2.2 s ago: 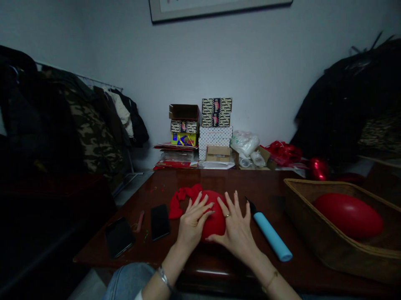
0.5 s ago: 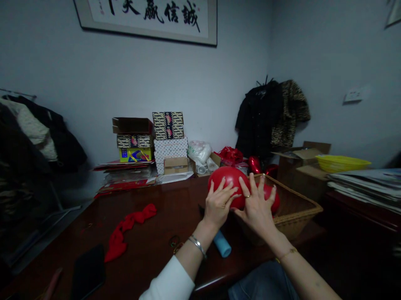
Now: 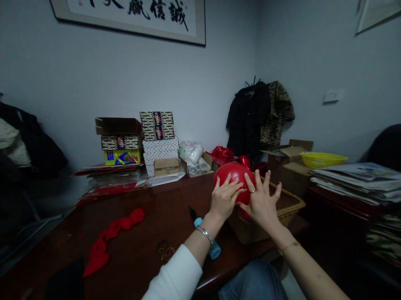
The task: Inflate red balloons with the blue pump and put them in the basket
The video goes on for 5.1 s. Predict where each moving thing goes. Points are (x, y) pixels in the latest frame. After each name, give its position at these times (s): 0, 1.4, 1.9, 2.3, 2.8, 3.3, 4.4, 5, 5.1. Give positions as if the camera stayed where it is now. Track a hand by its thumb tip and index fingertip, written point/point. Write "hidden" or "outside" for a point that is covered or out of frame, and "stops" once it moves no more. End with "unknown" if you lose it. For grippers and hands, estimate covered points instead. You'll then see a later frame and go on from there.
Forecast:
large inflated red balloon: (234, 185) (244, 195) (245, 199) (237, 207) stops
blue hand pump: (206, 234) (206, 234) (206, 234) (206, 234) (206, 234) (206, 234) (194, 234) stops
small red balloon: (95, 263) (95, 263) (95, 263) (95, 263) (95, 263) (95, 263) (96, 264) (126, 258) (125, 259)
left hand: (240, 192)/(244, 186) (256, 216)/(255, 208) (241, 204)/(245, 200) (223, 201)/(219, 187) (177, 219)/(173, 203) (138, 241)/(136, 225) (98, 271)/(109, 262) (111, 272)/(120, 273) (113, 265)/(119, 262)
right hand: (237, 200)/(246, 175) (252, 195)/(250, 184) (252, 201)/(249, 192) (242, 198)/(242, 185) (190, 216)/(190, 199) (172, 235)/(173, 217) (198, 240)/(197, 224) stops

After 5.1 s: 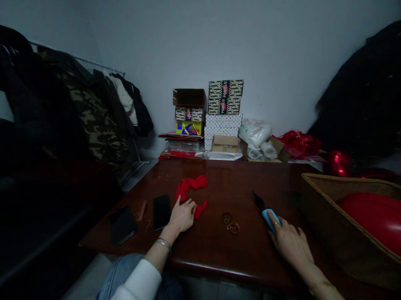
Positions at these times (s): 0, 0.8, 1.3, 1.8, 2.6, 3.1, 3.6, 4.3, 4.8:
blue hand pump: (274, 223) (272, 223) (258, 227) (262, 232) (256, 237) (250, 236) (243, 222) (216, 233) (211, 233)
small red balloon: (199, 210) (204, 203) (211, 206) (213, 207) (217, 219) (216, 220) (207, 206) (190, 201) (186, 202)
left hand: (193, 211)/(197, 211) (210, 204)/(207, 201) (214, 206)/(217, 205) (214, 209)/(217, 207) (221, 223)/(224, 218) (221, 224)/(224, 217) (202, 200)/(206, 204) (192, 195)/(199, 200) (191, 193)/(196, 202)
right hand: (275, 230)/(270, 212) (275, 230)/(269, 212) (269, 240)/(257, 218) (277, 245)/(260, 221) (275, 247)/(251, 225) (270, 246)/(245, 222) (258, 231)/(242, 210) (227, 246)/(220, 221) (224, 252)/(218, 224)

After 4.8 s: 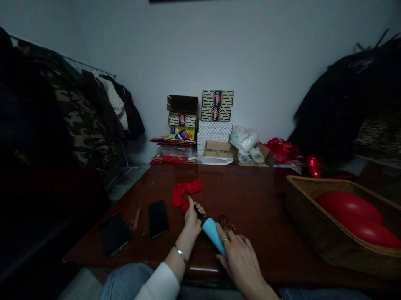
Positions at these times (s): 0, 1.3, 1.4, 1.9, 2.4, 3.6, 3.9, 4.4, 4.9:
blue hand pump: (213, 233) (234, 254) (233, 253) (220, 237) (221, 242) (222, 238) (220, 238) (222, 236) (223, 244)
small red balloon: (185, 206) (180, 195) (180, 194) (187, 194) (185, 194) (190, 196) (188, 197) (190, 199) (180, 194)
left hand: (191, 196)/(196, 205) (186, 195)/(191, 203) (187, 195)/(192, 203) (196, 199)/(201, 207) (194, 198)/(198, 207) (200, 203)/(203, 210) (198, 202)/(201, 209) (199, 201)/(202, 206) (189, 197)/(193, 206)
right hand: (225, 251)/(218, 225) (252, 284)/(245, 250) (248, 280)/(242, 248) (233, 258)/(226, 232) (235, 263)/(228, 235) (234, 255)/(226, 230) (230, 256)/(225, 229) (231, 252)/(228, 226) (235, 264)/(229, 236)

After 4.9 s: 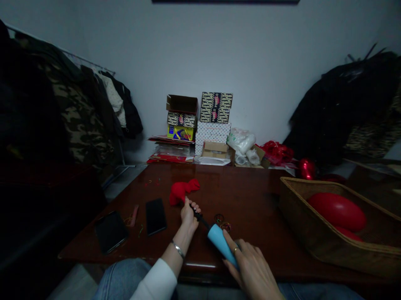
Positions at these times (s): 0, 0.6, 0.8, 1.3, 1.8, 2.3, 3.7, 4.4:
blue hand pump: (219, 240) (233, 252) (226, 242) (220, 241) (239, 260) (217, 237) (220, 234) (219, 233)
left hand: (187, 195)/(191, 204) (189, 196)/(194, 204) (192, 198)/(197, 206) (188, 197)/(192, 206) (185, 196)/(189, 205) (191, 200)/(195, 208) (193, 199)/(200, 205) (193, 196)/(197, 203)
right hand: (230, 259)/(225, 232) (242, 274)/(239, 245) (234, 259)/(230, 234) (230, 260)/(225, 233) (250, 284)/(247, 252) (227, 255)/(223, 230) (227, 248)/(226, 225) (226, 245)/(224, 223)

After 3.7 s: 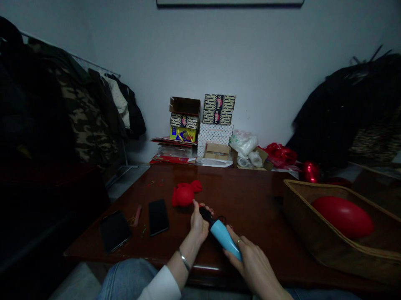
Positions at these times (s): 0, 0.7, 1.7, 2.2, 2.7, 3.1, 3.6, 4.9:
blue hand pump: (222, 236) (222, 235) (234, 257) (218, 237) (236, 257) (227, 248) (221, 236) (235, 250)
left hand: (196, 200)/(203, 206) (196, 197)/(200, 204) (190, 198)/(193, 207) (195, 200)/(199, 209) (189, 196)/(191, 205) (191, 198)/(195, 207) (196, 200)/(201, 206) (195, 197)/(199, 204)
right hand: (230, 250)/(229, 227) (229, 247)/(227, 225) (244, 280)/(241, 248) (227, 252)/(224, 228) (245, 281)/(243, 248) (235, 268)/(233, 239) (228, 249)/(227, 227) (245, 268)/(240, 243)

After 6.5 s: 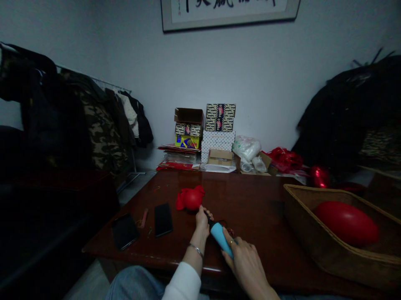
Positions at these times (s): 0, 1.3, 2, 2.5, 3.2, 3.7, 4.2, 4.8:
blue hand pump: (221, 238) (223, 243) (219, 238) (234, 255) (219, 235) (229, 250) (227, 245) (219, 238)
small red balloon: (193, 200) (188, 198) (190, 199) (185, 197) (192, 197) (186, 199) (189, 198) (191, 200)
left hand: (201, 203)/(204, 210) (196, 202)/(199, 208) (198, 203)/(201, 210) (194, 200)/(196, 205) (201, 201)/(204, 209) (196, 203)/(198, 208) (199, 202)/(202, 208) (199, 204)/(202, 211)
right hand: (230, 251)/(225, 229) (231, 258)/(226, 235) (227, 253)/(223, 233) (242, 273)/(238, 250) (228, 248)/(224, 230) (237, 268)/(231, 247) (234, 259)/(230, 238) (225, 250)/(223, 231)

